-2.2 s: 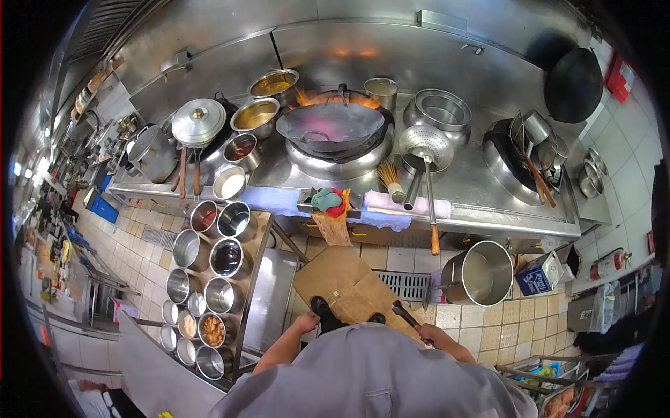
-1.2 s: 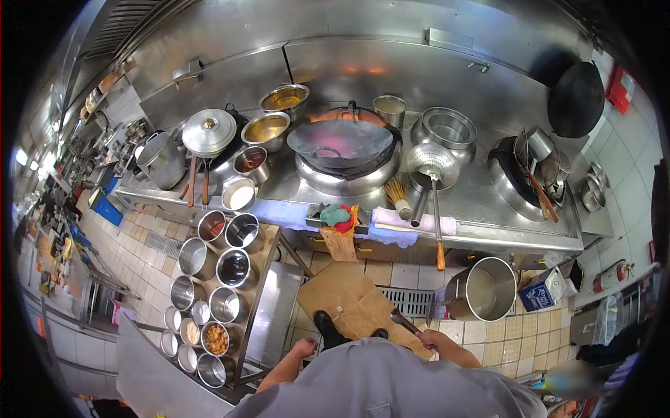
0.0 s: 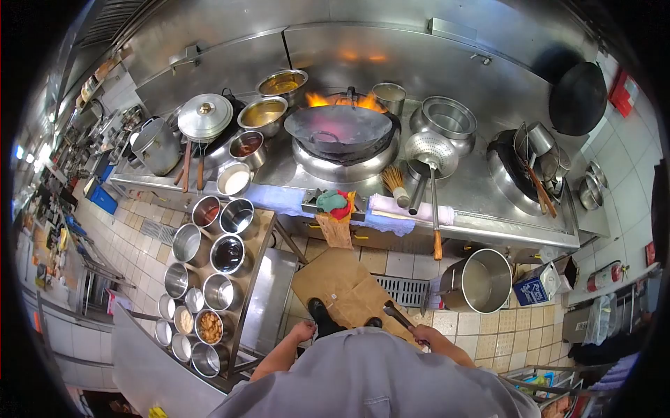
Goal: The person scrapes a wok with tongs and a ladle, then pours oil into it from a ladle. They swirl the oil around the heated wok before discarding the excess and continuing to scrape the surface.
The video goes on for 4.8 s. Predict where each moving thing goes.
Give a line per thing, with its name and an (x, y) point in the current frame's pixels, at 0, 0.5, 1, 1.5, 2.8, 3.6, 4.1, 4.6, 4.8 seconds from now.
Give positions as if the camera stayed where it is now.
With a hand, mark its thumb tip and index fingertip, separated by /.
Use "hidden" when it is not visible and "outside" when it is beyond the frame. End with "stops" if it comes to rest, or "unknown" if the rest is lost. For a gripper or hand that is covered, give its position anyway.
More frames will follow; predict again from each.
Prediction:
metal tongs: (403, 320) (403, 324) (400, 322) (399, 315) (437, 332) (441, 338) (430, 355) (440, 343) (439, 339)
long steel ladle with wooden grip: (434, 205) (434, 205) (434, 205) (434, 205) (434, 199) (505, 257) (503, 242) (473, 197) (442, 203)
left hand: (315, 325)/(314, 327) (315, 326)/(313, 329) (315, 321)/(313, 323) (396, 229)/(385, 219) (448, 226)/(444, 230) (455, 279)/(449, 277) (455, 276)/(447, 276) (456, 252)/(450, 251) (444, 237)/(441, 236)
right hand: (408, 324)/(415, 336) (408, 327)/(415, 338) (407, 327)/(412, 338) (407, 320)/(412, 333) (437, 342)/(429, 353) (438, 349)/(431, 361) (429, 360)/(424, 372) (439, 350)/(433, 361) (441, 347)/(435, 358)

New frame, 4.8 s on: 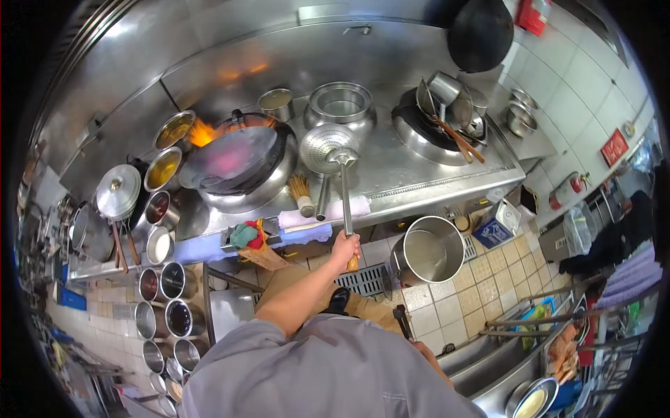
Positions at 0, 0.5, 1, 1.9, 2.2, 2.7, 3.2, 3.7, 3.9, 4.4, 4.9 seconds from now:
large gray two-handled wok: (228, 158) (228, 158) (228, 158) (228, 158) (228, 158) (219, 166) (214, 169) (195, 165) (195, 165) (216, 155) (231, 143)
metal tongs: (404, 325) hidden hidden (179, 183) (175, 180) (162, 196) (220, 191) (244, 184) (236, 183) stops
left hand: (359, 233)/(355, 233) (338, 276)/(335, 283) (280, 319)/(281, 321) (261, 351)/(264, 351) (260, 356)/(262, 355) (268, 367)/(271, 367) (261, 361)/(263, 360) (255, 351)/(258, 349) (258, 353)/(259, 351) (254, 349)/(257, 347) (254, 346)/(256, 344)
right hand: (409, 332)/(408, 344) (403, 335)/(405, 347) (384, 321)/(393, 331) (199, 188)/(195, 153) (181, 174)/(187, 147) (166, 186)/(174, 169) (236, 187)/(238, 179) (263, 187)/(259, 169) (251, 181)/(250, 172) (250, 183)/(255, 180) (255, 199)/(268, 200)

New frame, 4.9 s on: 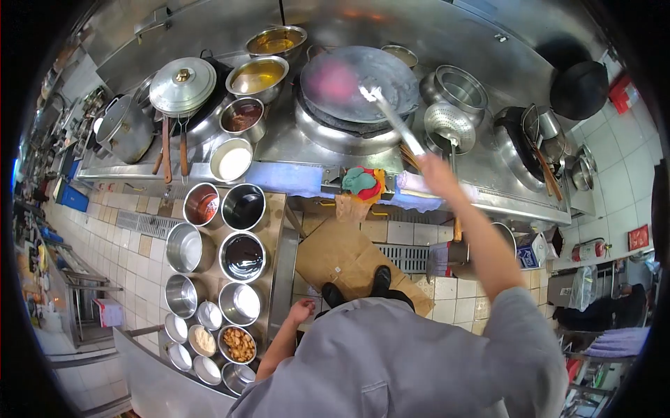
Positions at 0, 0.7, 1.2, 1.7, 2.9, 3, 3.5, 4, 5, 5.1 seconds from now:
metal tongs: (397, 122) (369, 135) (371, 150) (336, 108) (316, 107) (317, 107) (317, 107) (317, 107) (310, 102) (309, 101)
long steel ladle with wooden grip: (453, 167) (453, 167) (453, 167) (460, 165) (396, 119) (395, 109) (390, 99) (391, 121) (382, 120) (383, 108)
left hand: (313, 301)/(313, 299) (316, 306)/(317, 304) (366, 207)/(366, 206) (321, 126)/(312, 124) (300, 115)/(297, 118) (300, 115)/(298, 119) (300, 116)/(298, 119) (300, 115)/(298, 119) (292, 107)/(290, 110) (292, 107)/(290, 109)
right hand: (420, 155)/(425, 160) (374, 152)/(374, 167) (370, 195)/(360, 195) (458, 197)/(463, 192) (429, 135)/(430, 134) (430, 124)/(431, 125) (424, 123)/(424, 123) (423, 134)/(419, 130) (412, 135)/(411, 137) (409, 133)/(409, 137)

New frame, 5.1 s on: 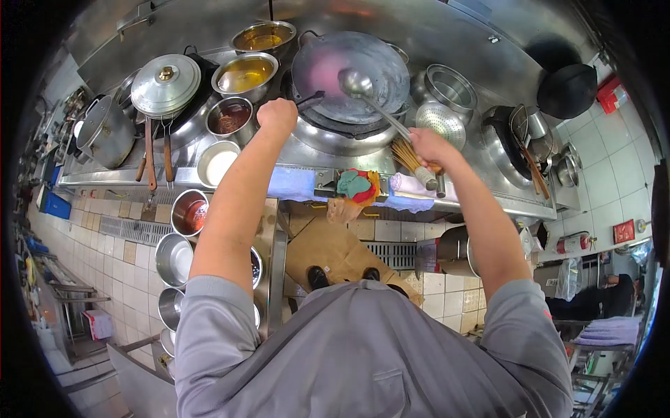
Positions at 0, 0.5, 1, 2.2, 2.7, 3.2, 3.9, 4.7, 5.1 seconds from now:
metal tongs: (305, 102) (307, 102) (310, 102) (308, 92) (309, 92) (299, 100) (302, 102) (309, 108) (317, 108)
long steel ladle with wooden grip: (381, 111) (369, 129) (368, 130) (363, 126) (365, 122) (393, 96) (367, 126) (385, 122) (390, 131)
left hand: (287, 109)/(284, 111) (288, 110)/(286, 112) (291, 103)/(288, 105) (289, 99)/(285, 101) (291, 95)/(286, 97) (279, 114)/(269, 110) (283, 111)/(275, 107) (289, 115)/(284, 116) (297, 110)/(292, 112)
right hand: (409, 138)/(407, 142) (396, 149)/(398, 150) (394, 155)/(396, 155) (385, 148)/(384, 148) (388, 147)/(387, 146) (422, 124)/(421, 122) (394, 152)/(393, 152) (408, 142)/(408, 138) (412, 150)/(412, 148)

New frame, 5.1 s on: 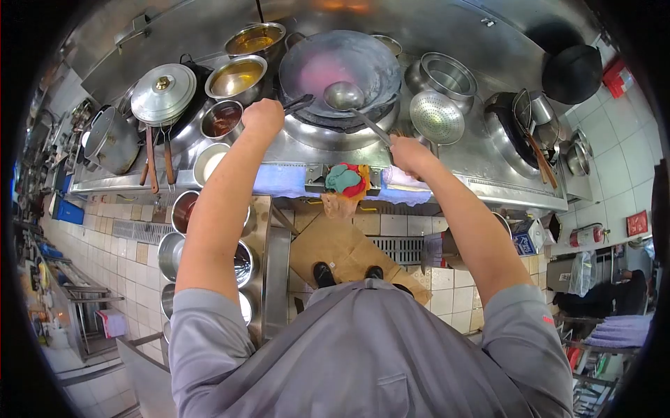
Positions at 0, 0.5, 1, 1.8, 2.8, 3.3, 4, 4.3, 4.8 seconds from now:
metal tongs: (294, 106) (298, 97) (308, 151) (325, 153) (297, 143) (316, 144) (304, 146) (301, 147) (297, 149)
long steel ladle with wooden grip: (367, 121) (380, 114) (430, 103) (441, 125) (372, 120) (413, 110) (379, 96) (366, 120) (360, 110)
left hand: (274, 109)/(270, 112) (282, 113)/(270, 113) (296, 176)/(320, 188) (318, 169)/(326, 182) (291, 154)/(296, 170) (306, 152)/(306, 169) (297, 164)/(298, 176) (294, 166)/(295, 177) (289, 166)/(290, 177)
right hand: (394, 140)/(395, 138) (414, 138)/(412, 128) (450, 163)/(444, 163) (456, 190)/(451, 188) (401, 192)/(404, 177) (428, 153)/(430, 150) (408, 140)/(408, 138) (390, 149)/(390, 151) (382, 130)/(384, 134)

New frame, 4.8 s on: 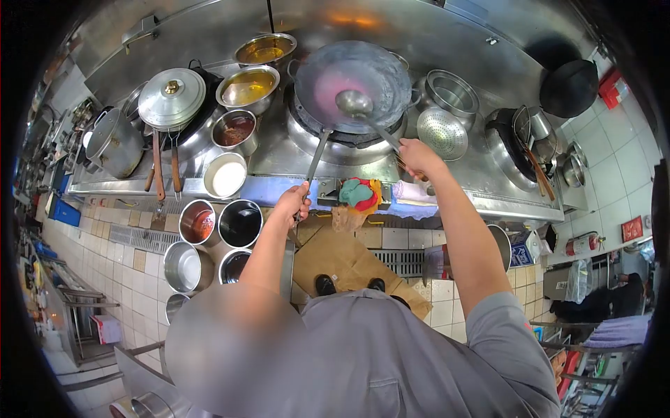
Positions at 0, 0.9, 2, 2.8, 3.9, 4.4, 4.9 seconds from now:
metal tongs: (315, 163) (316, 163) (310, 159) (298, 148) (304, 146) (310, 155) (350, 200)
long steel ladle with wooden grip: (378, 127) (384, 126) (390, 119) (365, 139) (398, 129) (425, 110) (478, 175)
left hand: (307, 179)/(307, 190) (306, 179)/(308, 191) (301, 176)/(303, 188) (289, 165)/(287, 176) (295, 164)/(294, 174) (299, 175)/(306, 188) (347, 235)/(359, 237)
right hand: (398, 147)/(399, 151) (404, 150)/(407, 145) (417, 148)/(413, 135) (390, 163)/(388, 152) (427, 151)/(428, 148) (459, 145)/(461, 145) (469, 214)/(476, 202)

